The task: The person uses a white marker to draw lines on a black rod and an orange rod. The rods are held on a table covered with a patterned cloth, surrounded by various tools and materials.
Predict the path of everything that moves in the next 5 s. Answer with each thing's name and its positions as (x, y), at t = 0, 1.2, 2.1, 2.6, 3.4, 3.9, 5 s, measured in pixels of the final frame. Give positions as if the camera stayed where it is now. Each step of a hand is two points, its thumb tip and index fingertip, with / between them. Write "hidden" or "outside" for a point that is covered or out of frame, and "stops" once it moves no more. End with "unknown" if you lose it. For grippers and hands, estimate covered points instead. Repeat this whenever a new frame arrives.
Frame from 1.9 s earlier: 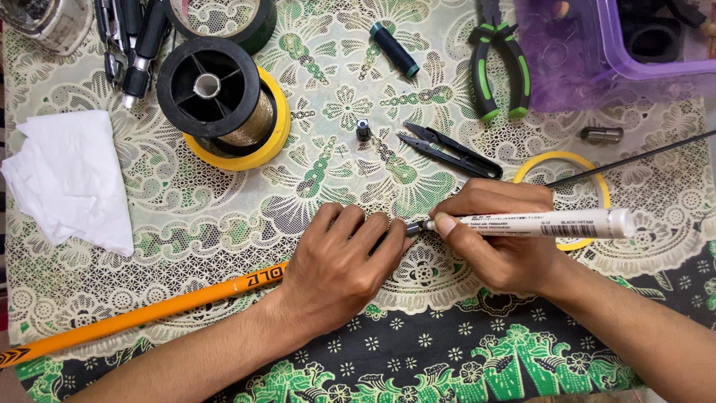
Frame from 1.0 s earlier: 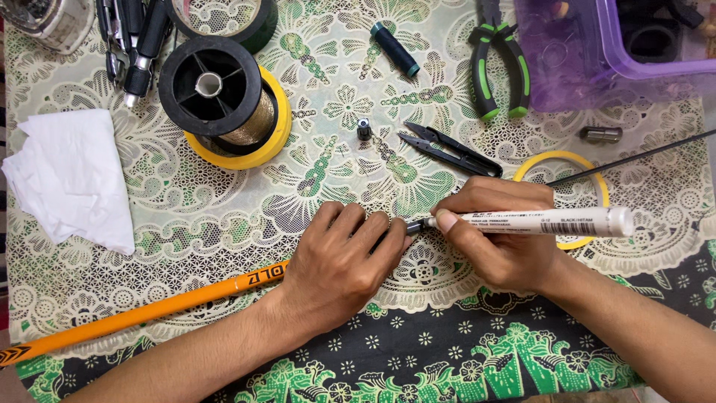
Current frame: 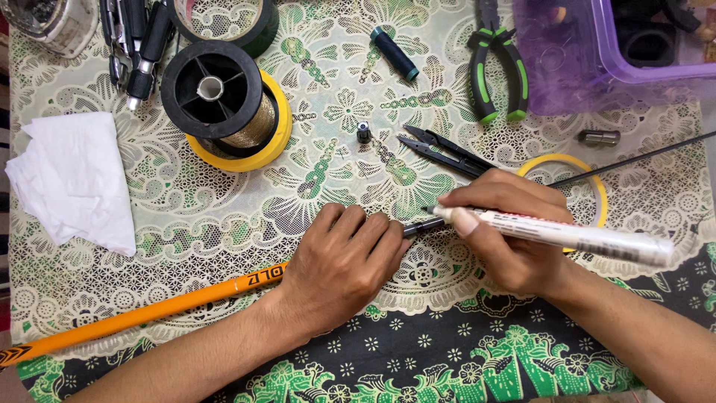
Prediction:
white marker pen: (548, 232) (489, 257) (452, 275) (444, 278) (513, 258) (586, 231) (551, 224)
orange and black fishing rod: (411, 229) (406, 239) (379, 250) (374, 251) (412, 240) (421, 237) (421, 235)
left hand: (413, 238)/(391, 235) (382, 253)/(394, 212) (324, 242)/(334, 238) (327, 242)/(338, 238) (417, 260)/(406, 221) (422, 246)/(404, 240) (422, 242)/(404, 236)
right hand: (459, 212)/(446, 202) (452, 234)/(427, 219) (404, 249)/(394, 238) (397, 253)/(388, 240) (454, 247)/(448, 219) (481, 225)/(463, 214) (460, 224)/(460, 234)

